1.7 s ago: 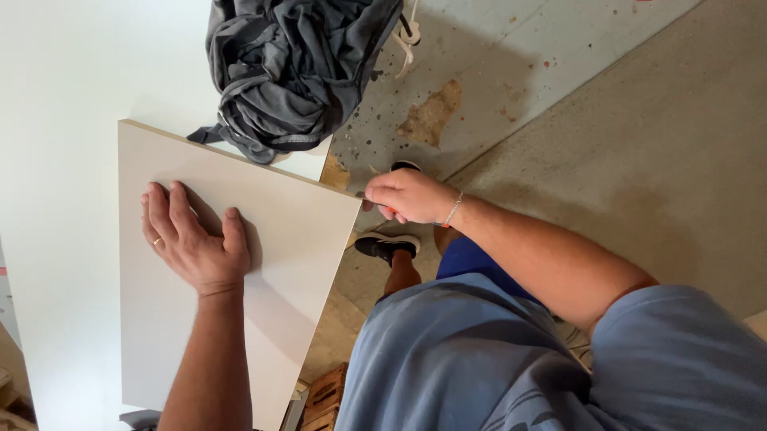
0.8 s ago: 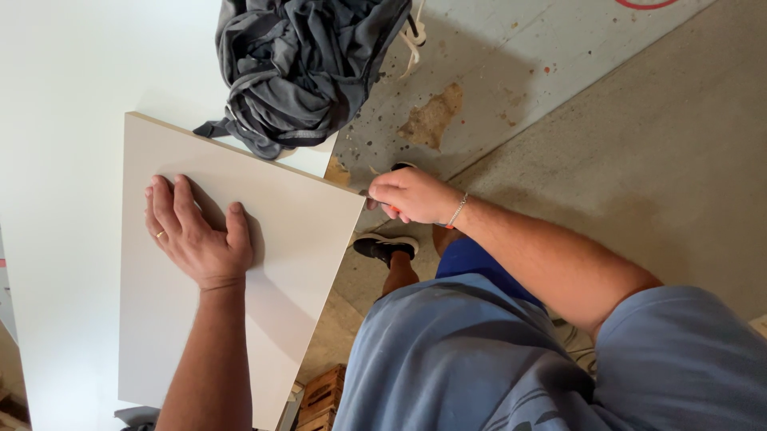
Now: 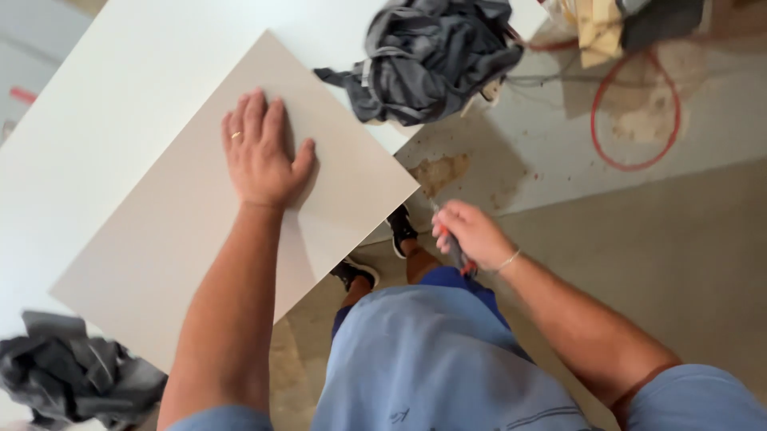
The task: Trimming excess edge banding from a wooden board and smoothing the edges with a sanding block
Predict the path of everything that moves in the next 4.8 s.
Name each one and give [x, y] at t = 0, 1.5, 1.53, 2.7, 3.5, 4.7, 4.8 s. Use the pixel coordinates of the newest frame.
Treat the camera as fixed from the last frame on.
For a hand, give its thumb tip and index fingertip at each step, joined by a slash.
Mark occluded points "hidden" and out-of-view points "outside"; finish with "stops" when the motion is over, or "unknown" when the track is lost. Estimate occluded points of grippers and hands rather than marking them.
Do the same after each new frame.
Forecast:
orange and black utility knife: [453, 243] [456, 226] [455, 228] [445, 206] [452, 220] [412, 255] [406, 262]
left hand: [313, 141]/[278, 101] [203, 253]/[158, 228] [204, 253]/[158, 228] [174, 291]/[141, 259] [171, 292]/[137, 259] stops
right hand: [440, 213]/[436, 224] [435, 186]/[430, 200] [435, 186]/[430, 199] [433, 190]/[441, 207] [432, 192]/[437, 209] [406, 213]/[401, 224] [399, 220]/[394, 231]

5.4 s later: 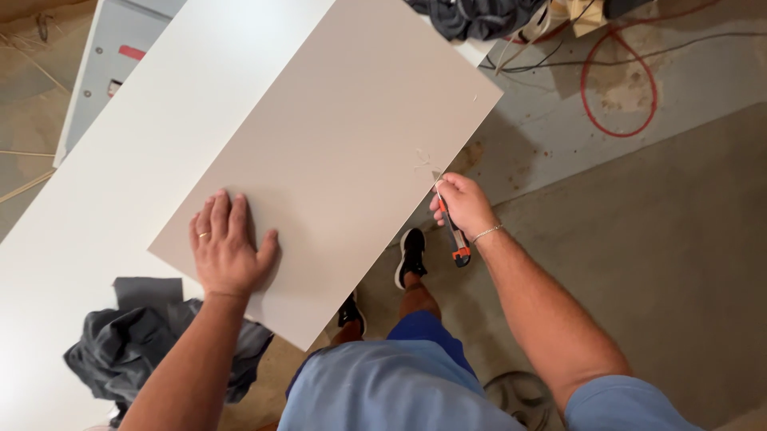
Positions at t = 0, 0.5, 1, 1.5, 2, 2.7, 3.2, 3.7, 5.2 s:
orange and black utility knife: [452, 225] [416, 270] [383, 312] [346, 354] [344, 369] [514, 162] [520, 146] [518, 149] [491, 184]
right hand: [439, 184]/[433, 190] [403, 230]/[398, 234] [370, 274]/[365, 278] [334, 326]/[329, 325] [330, 365]/[332, 370] [510, 120]/[501, 123] [504, 106]/[498, 117] [505, 104]/[499, 117] [478, 139]/[470, 153]

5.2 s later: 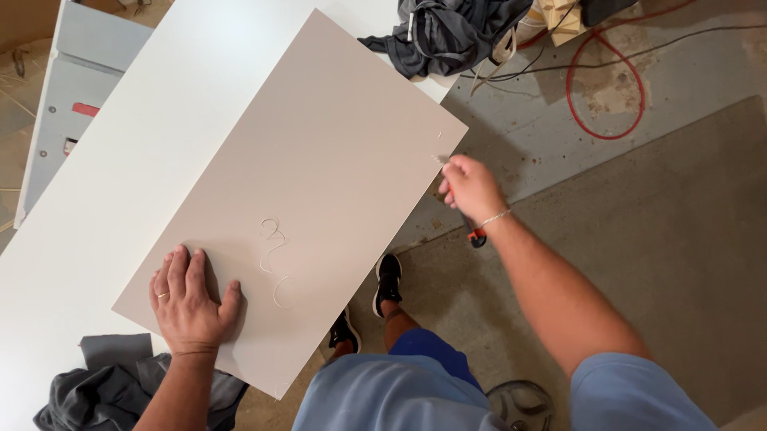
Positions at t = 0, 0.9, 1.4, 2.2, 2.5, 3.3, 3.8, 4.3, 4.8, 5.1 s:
orange and black utility knife: [464, 213] [420, 273] [410, 282] [374, 329] [339, 354] [313, 379] [299, 409] [435, 324] [483, 194] [494, 175]
right hand: [448, 168]/[441, 182] [403, 230]/[400, 230] [397, 238]/[393, 236] [363, 283]/[358, 287] [328, 335]/[323, 341] [305, 368]/[304, 371] [292, 405]/[295, 411] [416, 279]/[417, 287] [477, 148]/[469, 156] [479, 135]/[471, 144]

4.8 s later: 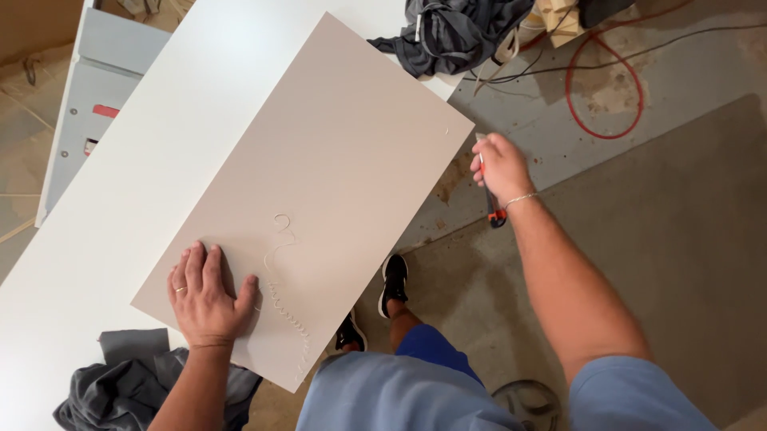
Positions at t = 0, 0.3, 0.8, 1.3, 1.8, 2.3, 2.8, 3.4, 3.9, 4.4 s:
orange and black utility knife: [489, 189] [499, 170] [483, 125] [483, 126] [484, 130] [483, 147] [487, 174] [438, 250] [351, 340] [312, 402]
right hand: [483, 144]/[475, 152] [484, 131]/[476, 141] [481, 124]/[488, 139] [483, 125]/[487, 139] [482, 130]/[487, 144] [473, 147]/[473, 160] [473, 136]/[468, 145] [418, 214]/[414, 219] [339, 331]/[339, 331] [304, 401]/[305, 406]

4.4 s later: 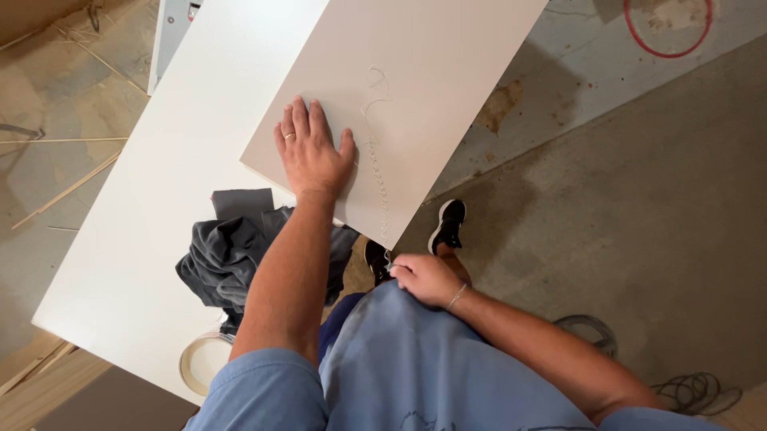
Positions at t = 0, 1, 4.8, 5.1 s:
orange and black utility knife: [401, 271] [588, 142] outside outside
sanding block: hidden outside outside [538, 17]
left hand: [350, 136]/[315, 105] [471, 170]/[443, 133] [376, 154]/[365, 156] [518, 48]/[493, 42]
right hand: [394, 269]/[394, 276] [569, 143]/[570, 149] outside [541, 22]/[517, 3]

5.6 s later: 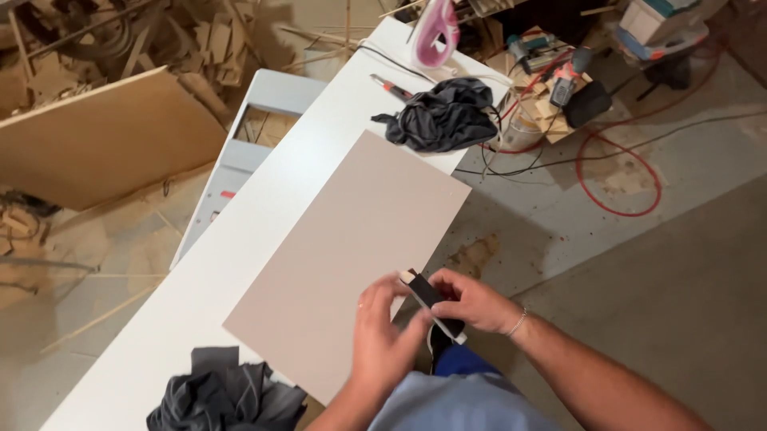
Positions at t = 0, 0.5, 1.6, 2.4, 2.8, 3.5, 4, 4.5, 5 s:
beige laminated board: [345, 261] [345, 261] [343, 242] [266, 183] stops
sanding block: [433, 306] [471, 225] [506, 184] [399, 90] [392, 67] [391, 51] [390, 57] [387, 50] [389, 72]
left hand: [431, 319]/[416, 302] [378, 227]/[351, 174] [332, 325]/[347, 271] [302, 151]/[277, 165] [322, 138]/[294, 149] stops
right hand: [430, 308]/[426, 287] [465, 220]/[480, 215] [507, 177]/[510, 166] [409, 105]/[399, 69] [402, 87]/[391, 51] [401, 79]/[391, 35] [402, 80]/[391, 38] [400, 70]/[385, 32] [400, 93]/[390, 55]

